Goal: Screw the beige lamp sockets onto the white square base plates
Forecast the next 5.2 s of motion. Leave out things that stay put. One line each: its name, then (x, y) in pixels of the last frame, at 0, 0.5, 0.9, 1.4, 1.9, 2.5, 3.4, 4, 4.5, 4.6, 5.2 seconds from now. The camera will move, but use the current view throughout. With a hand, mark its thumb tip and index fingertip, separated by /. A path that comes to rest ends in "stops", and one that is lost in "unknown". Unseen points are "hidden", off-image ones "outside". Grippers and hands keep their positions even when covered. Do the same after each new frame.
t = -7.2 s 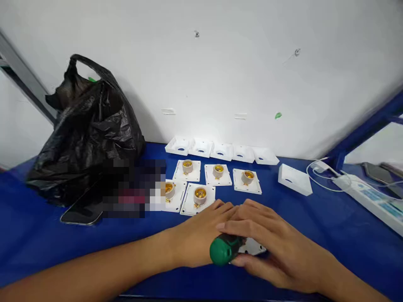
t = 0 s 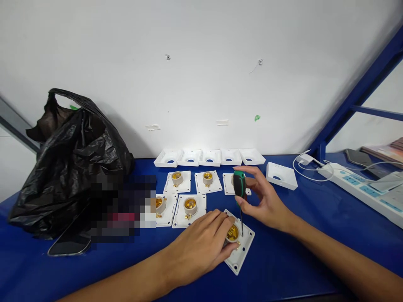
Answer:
green and black screwdriver: (240, 194) (256, 183) (249, 201) (248, 203) (242, 203) (241, 200) (264, 171) (288, 148) (266, 165) (267, 164) (272, 161)
beige lamp socket: (232, 233) (234, 234) (235, 232) (233, 233) (231, 233) (231, 232) (234, 219) (256, 212) (275, 205) stops
white square base plate: (237, 244) (237, 244) (236, 244) (236, 244) (236, 244) (236, 244) (236, 244) (236, 244) (239, 228) stops
left hand: (238, 244)/(236, 225) (240, 248)/(238, 226) (241, 248)/(238, 226) (237, 250)/(236, 229) (238, 249)/(237, 230) (240, 249)/(237, 226) (232, 223)/(240, 211) (258, 213)/(278, 213) (250, 262)/(257, 245) (249, 257)/(261, 247) (248, 254)/(261, 250)
right hand: (235, 198)/(233, 171) (247, 184)/(256, 161) (240, 208)/(252, 177) (240, 213)/(257, 182) (240, 217)/(241, 184) (241, 215)/(237, 180) (262, 161)/(268, 144) (283, 143)/(293, 128) (259, 160)/(263, 145) (261, 158)/(267, 144) (263, 156)/(270, 144)

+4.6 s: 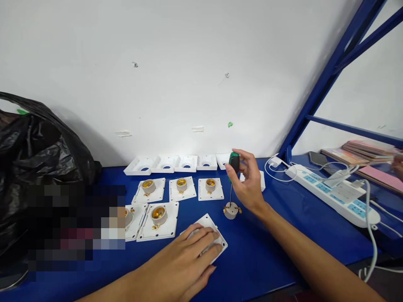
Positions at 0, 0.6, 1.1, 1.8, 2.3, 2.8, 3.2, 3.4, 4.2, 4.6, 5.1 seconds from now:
green and black screwdriver: (234, 170) (238, 168) (232, 169) (238, 166) (227, 169) (232, 168) (226, 180) (231, 175) (217, 189) (216, 190) (210, 191)
white square base plate: (207, 236) (206, 235) (206, 236) (204, 230) (203, 232) (198, 208) (204, 184) (207, 189) stops
beige lamp socket: (210, 185) (210, 185) (210, 185) (210, 185) (216, 190) (227, 197) (222, 220) (223, 219) (209, 222) stops
white square base plate: (210, 191) (210, 191) (210, 191) (210, 191) (217, 195) (227, 202) (221, 227) (222, 227) (215, 231) stops
left hand: (214, 266)/(227, 254) (213, 263)/(226, 257) (211, 263)/(214, 253) (207, 252)/(211, 239) (207, 253)/(206, 247) (201, 216)/(203, 219) (205, 197)/(210, 196) (205, 207)/(220, 200) (204, 243)/(198, 231) (208, 253)/(205, 228) (208, 253)/(205, 226)
right hand: (228, 165)/(233, 152) (231, 163)/(237, 151) (225, 167)/(230, 154) (232, 161)/(240, 151) (223, 168)/(222, 155) (226, 165)/(225, 155) (221, 170)/(220, 162) (225, 163)/(226, 155) (212, 194)/(209, 174) (207, 193)/(207, 174) (207, 198)/(199, 175)

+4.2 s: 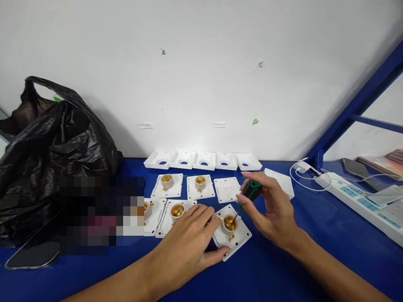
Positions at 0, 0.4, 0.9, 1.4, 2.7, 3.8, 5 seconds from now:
green and black screwdriver: (249, 193) (248, 195) (242, 195) (244, 192) (242, 199) (237, 208) (235, 205)
beige lamp socket: (229, 225) (230, 225) (230, 225) (230, 225) (228, 235) stops
white square base plate: (230, 233) (231, 233) (232, 233) (232, 232) (229, 243) stops
left hand: (224, 247)/(218, 233) (228, 259)/(226, 232) (228, 259)/(226, 230) (229, 261)/(227, 228) (214, 264)/(222, 240) (214, 269)/(226, 238) (216, 272)/(224, 238)
right hand: (239, 197)/(242, 175) (234, 195)/(240, 176) (236, 202)/(230, 175) (246, 192)/(238, 175) (252, 189)/(237, 176) (233, 217)/(232, 187) (235, 205)/(225, 184)

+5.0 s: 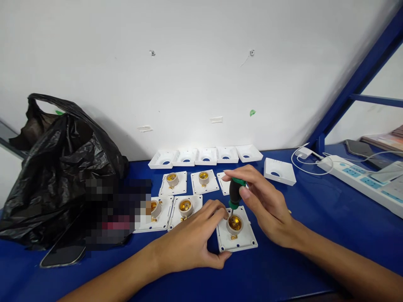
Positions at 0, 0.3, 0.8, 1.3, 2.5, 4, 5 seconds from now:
left hand: (225, 257)/(230, 227) (225, 256)/(230, 228) (227, 259)/(230, 227) (227, 259)/(231, 227) (229, 260)/(232, 225) (240, 241)/(239, 223) (241, 239)/(240, 221)
right hand: (235, 195)/(224, 176) (235, 206)/(224, 178) (238, 199)/(230, 173) (236, 209)/(229, 179) (233, 206)/(221, 181) (243, 200)/(232, 179) (245, 202)/(225, 178)

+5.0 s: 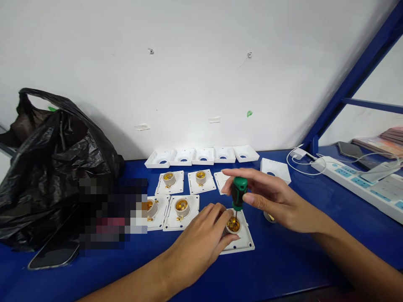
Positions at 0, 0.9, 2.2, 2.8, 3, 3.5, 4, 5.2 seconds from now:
green and black screwdriver: (238, 195) (243, 191) (247, 173) (275, 147) (275, 147) (271, 149) (282, 145) (283, 145)
beige lamp socket: (233, 226) (233, 225) (230, 217) (251, 198) (250, 201) (251, 198) stops
left hand: (238, 238)/(237, 219) (237, 238)/(236, 221) (234, 226)/(233, 212) (240, 207)/(260, 198) (252, 214)/(259, 200) (259, 207)/(259, 195) (255, 203)/(257, 196) (255, 221)/(252, 219)
right hand: (242, 200)/(223, 176) (235, 193)/(232, 176) (256, 159)/(244, 145) (282, 134)/(282, 125) (281, 135)/(280, 125) (278, 137)/(275, 127) (289, 133)/(289, 123) (289, 133)/(288, 123)

